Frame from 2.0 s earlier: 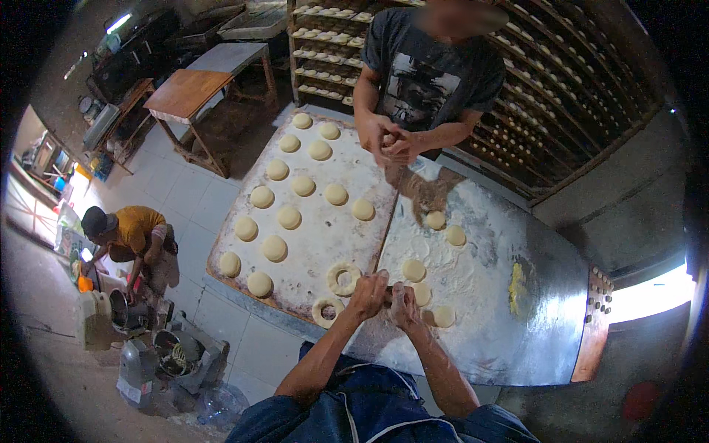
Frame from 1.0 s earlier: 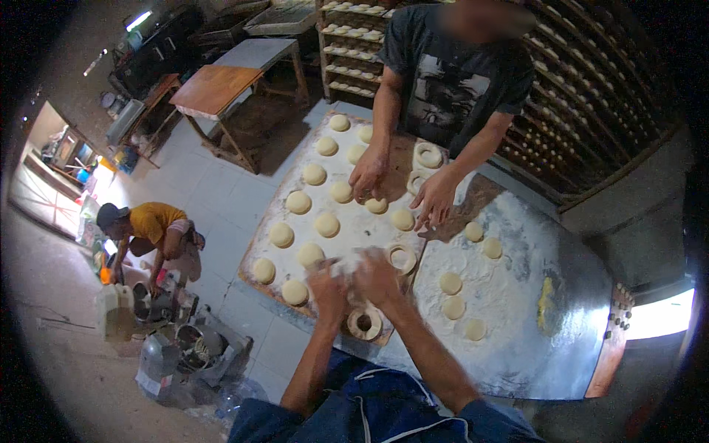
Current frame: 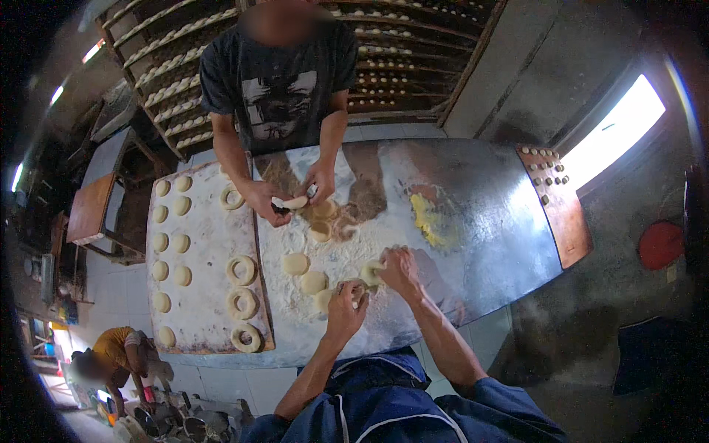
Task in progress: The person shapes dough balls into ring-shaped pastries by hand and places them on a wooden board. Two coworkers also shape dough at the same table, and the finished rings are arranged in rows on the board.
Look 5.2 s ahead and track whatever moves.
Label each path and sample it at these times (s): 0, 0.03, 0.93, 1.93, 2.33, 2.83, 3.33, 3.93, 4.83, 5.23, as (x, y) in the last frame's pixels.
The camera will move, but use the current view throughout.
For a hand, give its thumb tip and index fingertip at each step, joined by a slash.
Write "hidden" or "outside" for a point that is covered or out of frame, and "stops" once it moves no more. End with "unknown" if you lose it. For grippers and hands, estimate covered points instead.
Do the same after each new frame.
dough piece: (373, 272) (371, 273) (361, 274) (271, 315) (227, 344) (217, 334) (210, 334) stops
dough piece: (314, 281) (314, 281) (314, 281) (314, 281) (314, 281) (310, 280) (310, 289) (360, 294) (281, 318) (213, 299)
left hand: (363, 296)/(356, 282) (365, 292)/(357, 279) (344, 275)/(345, 267) (248, 307)/(257, 312) (204, 334)/(216, 339) (208, 329)/(200, 327) (312, 292)/(312, 284) (345, 284)/(344, 287) (264, 307)/(275, 314) (206, 298)/(208, 303)
right hand: (380, 270)/(384, 257) (379, 270)/(382, 257) (371, 262)/(369, 261) (274, 305)/(281, 301) (223, 340)/(234, 338) (314, 294)/(314, 275) (317, 296)/(325, 273) (357, 276)/(362, 286) (280, 304)/(296, 316) (214, 308)/(219, 290)

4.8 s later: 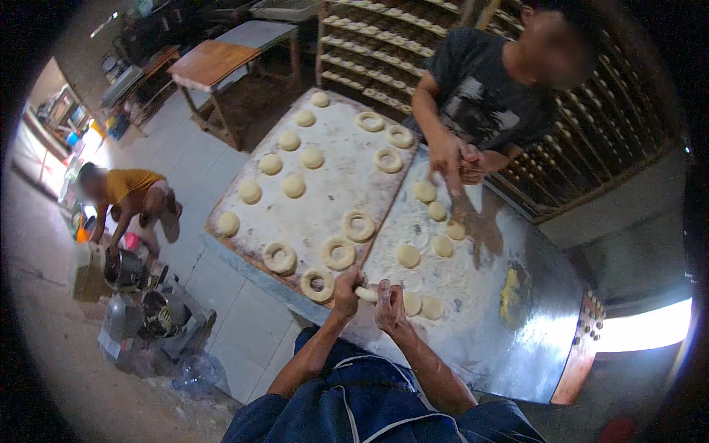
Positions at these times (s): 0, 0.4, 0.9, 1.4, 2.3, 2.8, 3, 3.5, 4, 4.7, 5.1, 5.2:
dough piece: (431, 307) (431, 307) (431, 307) (445, 311) (424, 309) (361, 277) (332, 230) (327, 217) (323, 204) stops
dough piece: (367, 293) (310, 230) stops
dough piece: (294, 186) (294, 186) (294, 186) (294, 186) (294, 186) (294, 186) (294, 186) (294, 186) (278, 216) (448, 295) (451, 311) (455, 315)
dough piece: (228, 224) (228, 224) (228, 224) (228, 224) (228, 224) (228, 224) (228, 224) (228, 224) (221, 236) (433, 266) stops
left hand: (358, 273)/(358, 286) (298, 223)/(294, 228) (307, 223)/(299, 211) (442, 315)/(445, 308) (421, 292)/(415, 296) (347, 252)/(349, 264) (306, 201)/(316, 219) (306, 204)/(301, 194) (227, 239)/(216, 235) (447, 296)/(446, 289) (448, 305)/(446, 291) (444, 320)/(448, 300)
right hand: (378, 282)/(372, 299) (309, 240)/(323, 228) (439, 314)/(450, 304) (441, 320)/(461, 306) (440, 291)/(420, 307) (366, 261)/(360, 271) (332, 237)/(340, 228) (310, 196)/(319, 176) (278, 227)/(283, 215) (448, 300)/(458, 295) (454, 314)/(456, 296) (466, 302)/(455, 292)

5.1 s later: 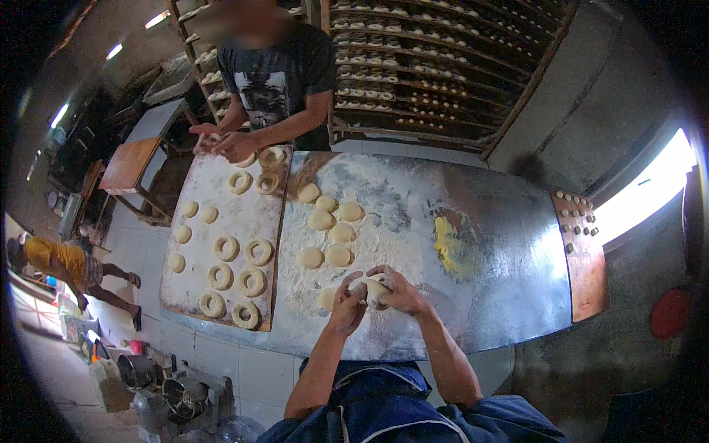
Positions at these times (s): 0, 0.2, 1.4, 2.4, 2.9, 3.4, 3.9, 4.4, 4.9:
dough piece: (370, 290) (374, 293) (234, 303) (198, 298) (197, 300) (188, 299) stops
dough piece: (176, 262) (176, 262) (176, 262) (176, 262) (198, 274) (370, 275) (377, 290) (365, 296) (335, 298)
left hand: (366, 286)/(363, 272) (367, 301)/(365, 281) (218, 292)/(228, 299) (194, 295)/(188, 294) (188, 297)/(185, 296) (298, 275)/(291, 262) (375, 290)/(375, 275) (359, 286)/(359, 288) (320, 280)/(326, 288)
right hand: (374, 292)/(372, 273) (380, 275)/(369, 270) (228, 290)/(246, 306) (188, 269)/(184, 252) (201, 281)/(203, 270) (376, 276)/(385, 265) (382, 298)/(378, 274) (375, 280)/(368, 293) (338, 278)/(332, 293)

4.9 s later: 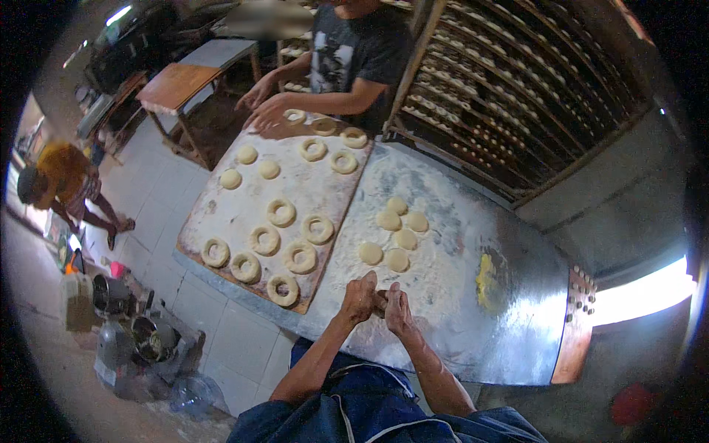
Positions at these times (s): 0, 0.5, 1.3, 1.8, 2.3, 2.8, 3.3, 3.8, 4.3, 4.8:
dough piece: (375, 299) (375, 299) (375, 299) (375, 299) (380, 296) (408, 317) (410, 321) (385, 312) (356, 295) (326, 237)
dough piece: (380, 300) (315, 274) (235, 222) (235, 223) stops
left hand: (371, 278)/(371, 287) (306, 257)/(307, 266) (218, 207)/(224, 219) (234, 216)/(227, 207) (377, 300)/(378, 294) (405, 317)/(402, 303) (402, 304)/(398, 304) (371, 293)/(377, 304) (339, 272)/(347, 284) (307, 209)/(314, 227)
right hand: (390, 281)/(372, 293) (320, 269)/(319, 272) (236, 225)/(249, 216) (390, 300)/(398, 286) (383, 306)/(394, 295) (408, 332)/(412, 304) (421, 298)/(402, 314) (403, 300)/(387, 307) (371, 283)/(362, 296) (339, 229)/(338, 233)

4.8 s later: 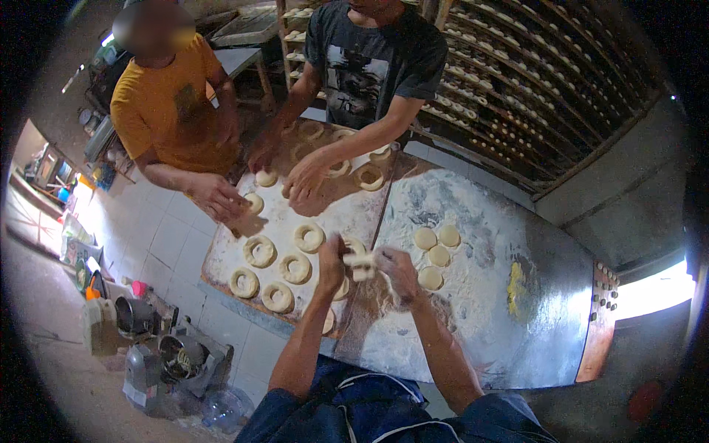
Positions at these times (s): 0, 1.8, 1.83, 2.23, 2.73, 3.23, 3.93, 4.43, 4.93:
dough piece: (309, 237) (309, 237) (309, 237) (309, 237) (309, 237) (313, 235) (361, 302) (347, 303) (314, 232)
dough piece: (360, 261) (360, 219) stops
dough piece: hidden (433, 333) (432, 332) (398, 318) (333, 294) (280, 218) stops
left hand: (338, 233)/(346, 250) (421, 315)/(422, 321) (423, 317)/(422, 322) (367, 295)/(384, 309) (320, 274)/(329, 284) (269, 214)/(261, 206) (343, 277)/(355, 275) (323, 278)/(337, 278) (283, 240)/(277, 238)
right hand: (374, 254)/(372, 256) (448, 313)/(433, 321) (446, 314)/(431, 323) (410, 304)/(394, 318) (338, 281)/(343, 300) (314, 225)/(321, 208) (369, 281)/(364, 285) (348, 290)/(352, 302) (360, 258)/(373, 238)

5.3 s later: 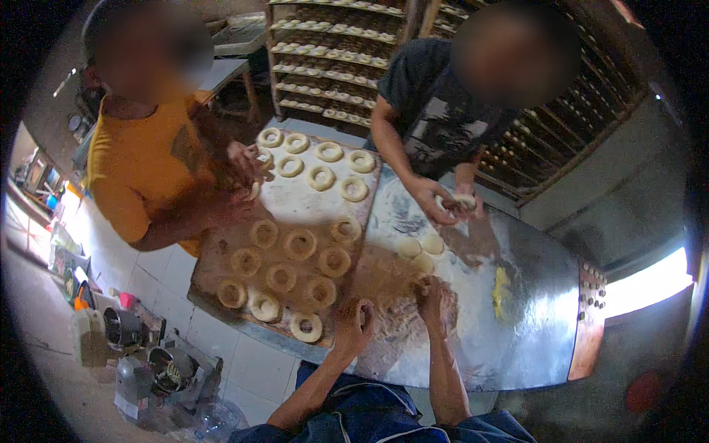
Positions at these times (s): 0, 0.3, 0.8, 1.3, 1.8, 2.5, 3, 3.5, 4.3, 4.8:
dough piece: (422, 288) (423, 309) (447, 340) (429, 333) (396, 334) (303, 327) (213, 279) (200, 278) (200, 288) (200, 288)
dough piece: (422, 264) (422, 264) (422, 264) (422, 264) (422, 264) (422, 264) (422, 264) (422, 264) (420, 310) (389, 314)
left hand: (366, 310)/(364, 304) (418, 310)/(414, 304) (439, 341)/(434, 325) (409, 317)/(414, 326) (381, 311)/(390, 322) (274, 312)/(287, 306) (204, 276)/(200, 275) (191, 282)/(189, 280) (412, 310)/(409, 299) (388, 306)/(381, 301)
right hand: (421, 292)/(430, 280) (422, 316)/(437, 300) (455, 333)/(447, 318) (441, 314)/(422, 329) (405, 322)/(397, 330) (307, 310)/(302, 308) (268, 321)/(271, 293) (429, 266)/(437, 261) (418, 322)/(417, 297) (393, 295)/(383, 307)

